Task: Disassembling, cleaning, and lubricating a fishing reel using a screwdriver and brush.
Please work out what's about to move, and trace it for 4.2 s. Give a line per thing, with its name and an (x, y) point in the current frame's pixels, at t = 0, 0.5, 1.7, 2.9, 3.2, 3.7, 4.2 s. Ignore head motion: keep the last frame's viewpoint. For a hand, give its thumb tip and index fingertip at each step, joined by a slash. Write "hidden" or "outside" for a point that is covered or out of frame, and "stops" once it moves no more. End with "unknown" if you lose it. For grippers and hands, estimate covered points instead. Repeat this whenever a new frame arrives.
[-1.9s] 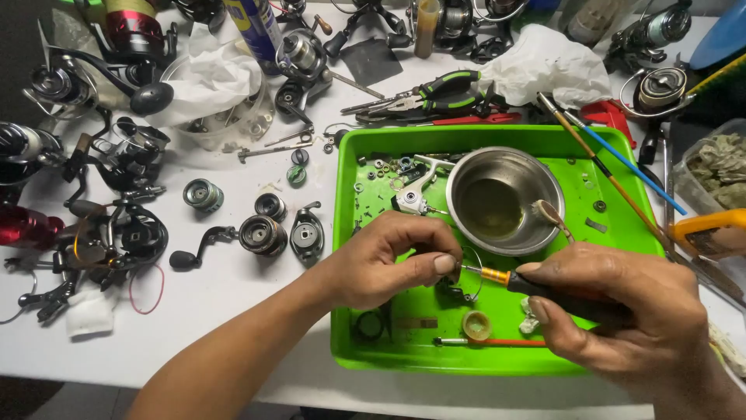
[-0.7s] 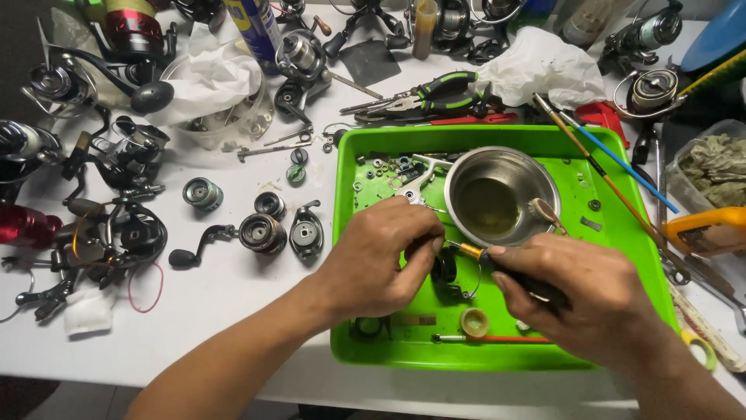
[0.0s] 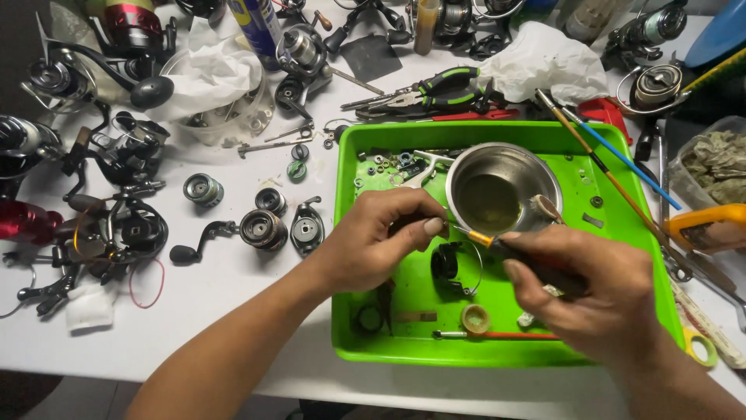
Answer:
orange and black screwdriver: (525, 258) (538, 284) (524, 290) (517, 260) stops
tiny metal reel part: (448, 224) (450, 259) (447, 281) (446, 242) (443, 246) (444, 244) (444, 252)
left hand: (439, 226)/(445, 232) (440, 256)/(443, 267) (428, 278)/(438, 284) (442, 244)/(439, 261) (438, 244)/(434, 258) (437, 242)/(435, 256) (438, 251)/(435, 265)
right hand: (508, 268)/(511, 242) (520, 290)/(524, 260) (499, 296)/(494, 275) (498, 270)/(501, 248) (496, 274)/(492, 248) (492, 272)/(480, 246) (495, 274)/(481, 252)

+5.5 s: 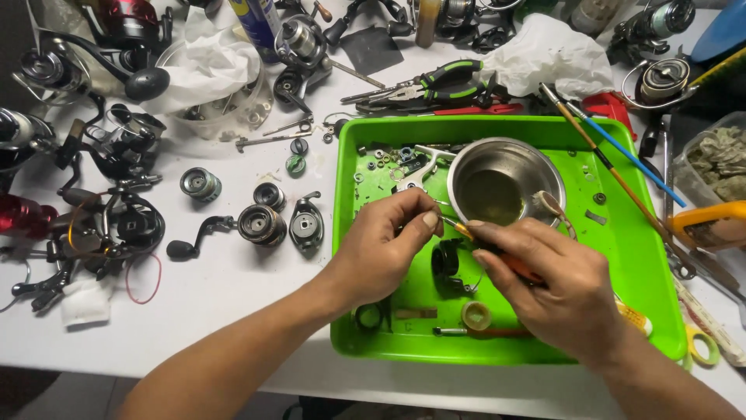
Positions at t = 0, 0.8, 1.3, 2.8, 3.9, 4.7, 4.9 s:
orange and black screwdriver: (499, 252) (538, 285) (538, 289) (533, 295) (529, 279) (530, 269) (531, 269)
tiny metal reel part: (441, 217) (457, 277) (456, 278) (453, 289) (456, 243) (456, 255) (457, 263)
left hand: (435, 218)/(437, 232) (449, 276)/(451, 286) (447, 276)/(447, 286) (449, 288)/(436, 297) (449, 240)/(450, 253) (452, 251)/(448, 263) (449, 258)/(445, 268)
right hand: (478, 258)/(472, 227) (520, 295)/(510, 261) (515, 296)/(507, 262) (509, 301)/(502, 278) (509, 274)/(512, 250) (505, 272)/(503, 249) (508, 273)/(505, 252)

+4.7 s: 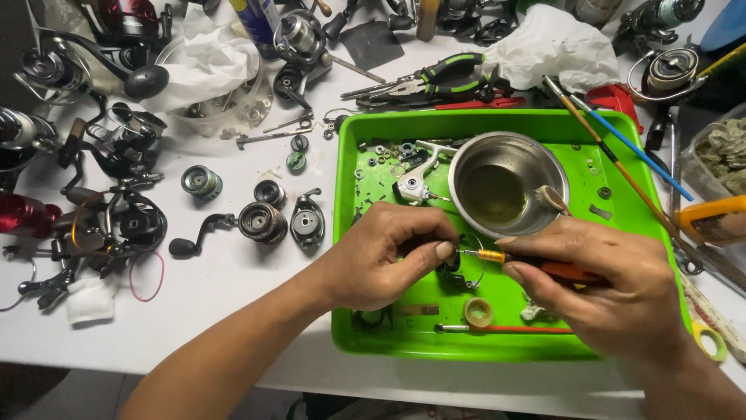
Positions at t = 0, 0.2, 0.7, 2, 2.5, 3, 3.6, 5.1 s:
orange and black screwdriver: (533, 265) (533, 264) (531, 271) (533, 279) (521, 262) (531, 289) (528, 262) (517, 279)
tiny metal reel part: (457, 251) (458, 259) (455, 273) (454, 253) (453, 232) (455, 291) (454, 253) (443, 276)
left hand: (453, 247)/(449, 259) (449, 254)/(446, 264) (449, 270)/(448, 282) (446, 251)/(442, 266) (449, 232)/(445, 248) (448, 288)/(441, 299) (449, 252)/(448, 266) (431, 275)/(427, 287)
right hand: (507, 268)/(505, 244) (509, 269)/(506, 247) (512, 278)/(508, 258) (511, 277)/(513, 257) (498, 263)/(506, 243) (508, 301)/(504, 280) (506, 272)/(506, 247) (493, 288)/(472, 270)

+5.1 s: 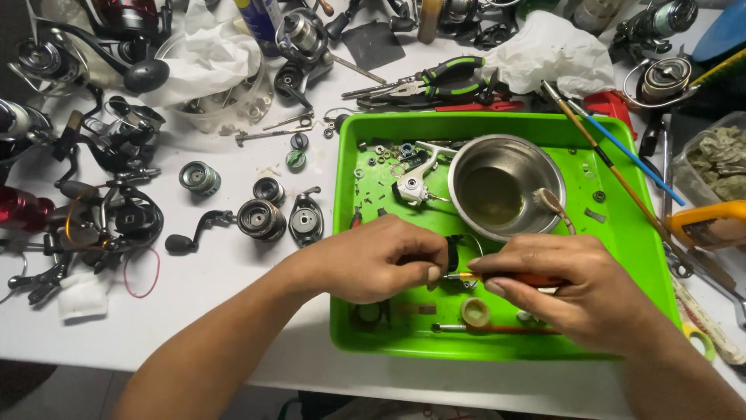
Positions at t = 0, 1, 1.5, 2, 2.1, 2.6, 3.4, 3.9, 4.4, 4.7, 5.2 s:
orange and black screwdriver: (515, 279) (516, 265) (510, 254) (510, 250) (498, 249) (490, 252) (524, 274) (521, 275) (514, 279) (510, 277) (509, 285)
tiny metal reel part: (443, 275) (445, 257) (444, 234) (446, 224) (443, 215) (441, 208) (449, 240) (450, 244) (444, 253) (443, 254) (441, 263)
left hand: (430, 274)/(426, 286) (436, 256)/(436, 268) (438, 233)/(437, 248) (441, 225)/(438, 240) (439, 215)/(439, 229) (436, 206)/(436, 220) (442, 238)/(446, 252) (442, 241)/(441, 254) (438, 251)/(432, 265) (436, 251)/(424, 264) (432, 258)/(422, 272)
right hand: (492, 287)/(471, 269) (492, 271)/(475, 252) (488, 260)/(474, 234) (485, 255)/(478, 225) (478, 256)/(471, 224) (470, 256)/(468, 215) (503, 271)/(506, 250) (499, 271)/(497, 252) (490, 278)/(473, 259) (496, 278)/(470, 257) (492, 290)/(466, 266)

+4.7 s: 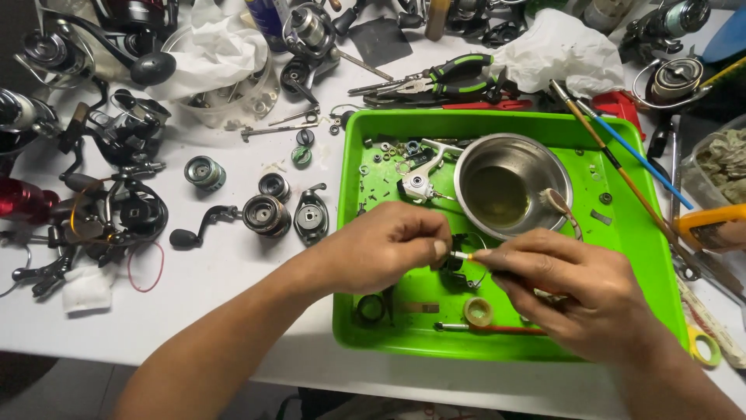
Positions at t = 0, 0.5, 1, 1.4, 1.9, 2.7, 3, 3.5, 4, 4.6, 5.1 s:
orange and black screwdriver: (518, 278) (516, 286) (515, 295) (511, 282) (506, 292) (518, 278) (504, 280) (509, 279) (507, 277) (516, 279) (505, 277)
tiny metal reel part: (450, 253) (447, 262) (445, 277) (446, 259) (443, 267) (459, 246) (448, 251) (451, 251) (451, 252) (458, 250) (451, 249)
left hand: (442, 250)/(430, 263) (438, 257)/(428, 271) (432, 274)/(420, 283) (436, 253)/(426, 268) (432, 262)/(420, 271) (456, 242)/(449, 259) (440, 247)/(431, 259) (445, 249)/(436, 259) (443, 249)/(436, 257) (453, 246)/(446, 261) (440, 249)/(436, 256)
right hand: (503, 278)/(477, 257) (499, 290)/(473, 265) (494, 301)/(467, 280) (496, 286)/(468, 261) (493, 289)/(461, 269) (509, 274)/(484, 248) (497, 273)/(466, 253) (499, 276)/(472, 252) (499, 276)/(468, 253) (504, 275)/(481, 253) (498, 273)/(468, 251)

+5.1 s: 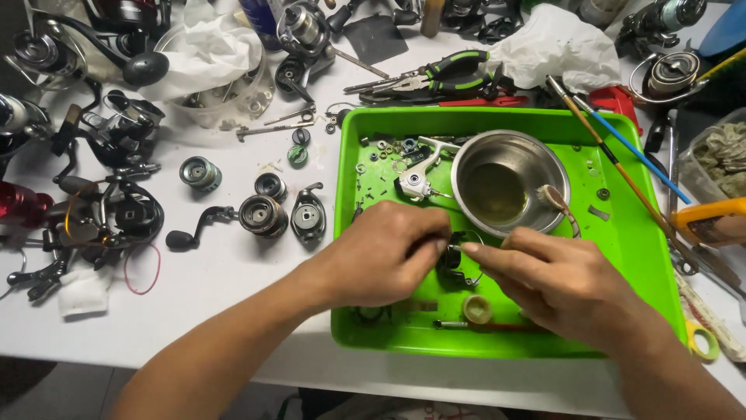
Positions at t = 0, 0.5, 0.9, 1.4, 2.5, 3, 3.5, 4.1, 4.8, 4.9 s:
orange and black screwdriver: (504, 274) (504, 276) (494, 271) (533, 275) (514, 265) (526, 271) (522, 285) (525, 285) (529, 280) (540, 275)
tiny metal reel part: (449, 246) (449, 246) (443, 250) (456, 238) (458, 225) (455, 254) (451, 275) (453, 276) (456, 269) (460, 254)
left hand: (438, 246)/(433, 253) (444, 243)/(437, 254) (430, 255)/(422, 256) (448, 237)/(454, 247) (451, 223)/(453, 227) (440, 253)/(445, 257) (433, 275)/(439, 279) (436, 274)/(438, 283) (454, 260)/(447, 272) (457, 247)/(448, 266)
right hand: (496, 270)/(466, 248) (500, 270)/(468, 249) (491, 278)/(458, 259) (505, 272)/(496, 247) (486, 261)/(478, 236) (493, 277)/(475, 257) (487, 294)/(469, 280) (489, 293)/(472, 279) (492, 289)/(474, 272) (506, 283)/(492, 262)

